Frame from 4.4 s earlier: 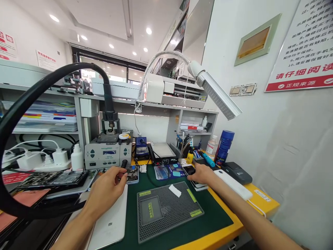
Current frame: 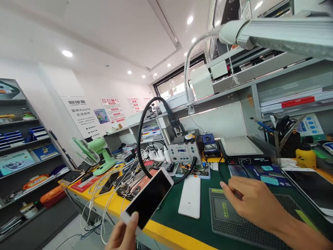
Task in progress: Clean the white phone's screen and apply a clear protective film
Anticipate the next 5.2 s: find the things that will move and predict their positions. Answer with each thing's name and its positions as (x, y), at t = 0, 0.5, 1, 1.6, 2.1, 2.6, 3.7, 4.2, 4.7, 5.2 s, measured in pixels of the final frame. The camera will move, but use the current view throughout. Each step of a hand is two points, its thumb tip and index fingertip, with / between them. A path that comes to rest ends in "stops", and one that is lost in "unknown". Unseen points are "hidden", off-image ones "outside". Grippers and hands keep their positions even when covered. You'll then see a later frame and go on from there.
white phone with black screen: hidden (198, 190) (234, 195) (242, 214) stops
white Mi phone back cover: (190, 197) (190, 197) (190, 197) (185, 195) (174, 195) hidden (172, 194) stops
right hand: (222, 186)/(239, 201) (200, 194)/(203, 206) (219, 178)/(229, 189) (225, 197)/(229, 204) (240, 226)/(230, 200) (236, 207)/(235, 193) (254, 197)/(266, 200) (262, 194)/(260, 192) (262, 201)/(257, 194) (261, 196)/(261, 193)

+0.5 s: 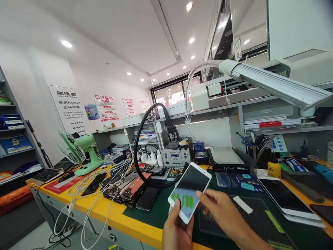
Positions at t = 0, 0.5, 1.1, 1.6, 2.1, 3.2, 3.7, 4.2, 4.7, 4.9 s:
white phone with black screen: (190, 192) (220, 196) (226, 214) stops
white Mi phone back cover: (179, 201) (179, 201) (177, 197) (166, 198) hidden (163, 197) stops
left hand: (179, 199)/(178, 198) (197, 231)/(199, 222) (182, 218)/(184, 204) (166, 215)/(172, 204) unknown
right hand: (194, 193)/(195, 204) (209, 181)/(217, 190) (213, 198)/(216, 205) (223, 224)/(216, 202) (222, 207)/(221, 196) (236, 200)/(244, 203) (242, 197)/(240, 195) (242, 202)/(238, 197) (241, 198)/(241, 196) (242, 197)/(242, 193)

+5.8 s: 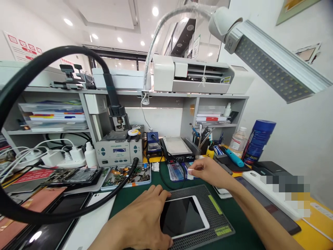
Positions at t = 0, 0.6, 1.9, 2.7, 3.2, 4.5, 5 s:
white phone with black screen: (182, 217) (178, 218) (173, 220) (178, 218) stops
small white cleaning wipe: (190, 174) (201, 217) (178, 204) (166, 210) (159, 214) (197, 207) (193, 199)
left hand: (170, 247)/(172, 199) outside/(168, 202) outside/(151, 213) outside/(151, 209) outside/(150, 212) outside/(148, 215) outside/(149, 215)
right hand: (189, 172)/(191, 177) (208, 227)/(196, 219) (187, 214)/(173, 207) (153, 229)/(150, 232) (164, 234)/(156, 223) (204, 218)/(192, 207) (200, 210)/(189, 200)

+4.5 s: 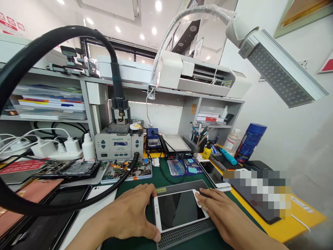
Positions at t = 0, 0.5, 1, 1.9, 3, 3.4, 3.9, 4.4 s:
small white cleaning wipe: (198, 199) (194, 192) (180, 194) (156, 207) (197, 201) (202, 204) (198, 207) (167, 210)
right hand: (205, 209)/(193, 199) (202, 201)/(191, 193) (188, 202)/(176, 198) (161, 229)/(151, 221) (205, 212)/(194, 204) (210, 214)/(198, 207) (208, 216)/(193, 207) (176, 225)/(164, 218)

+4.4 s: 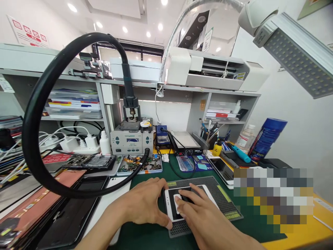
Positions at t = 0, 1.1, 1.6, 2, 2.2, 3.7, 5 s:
small white cleaning wipe: (177, 202) (175, 210) (205, 201) (213, 203) (216, 206) (170, 222) (218, 214)
left hand: (172, 231)/(166, 197) (169, 233)/(167, 195) (169, 232)/(167, 195) (169, 233)/(166, 196) (170, 232)/(167, 196) (165, 229)/(167, 194) (169, 228)/(167, 196)
right hand: (186, 216)/(175, 209) (181, 228)/(175, 223) (218, 213)/(201, 204) (225, 213)/(210, 205) (227, 216)/(211, 205) (171, 231)/(172, 237) (232, 229)/(214, 216)

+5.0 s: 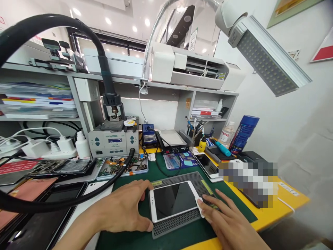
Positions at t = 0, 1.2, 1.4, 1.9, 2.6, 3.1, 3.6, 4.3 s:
small white cleaning wipe: (201, 207) (186, 183) (180, 185) (154, 193) (151, 199) (169, 191) (188, 186) (192, 190)
right hand: (213, 219)/(197, 210) (192, 190)/(183, 186) (187, 190)/(177, 187) (160, 202)/(151, 199) (158, 212)/(146, 206) (177, 199)/(167, 195) (195, 194)/(186, 189) (199, 199)/(189, 194)

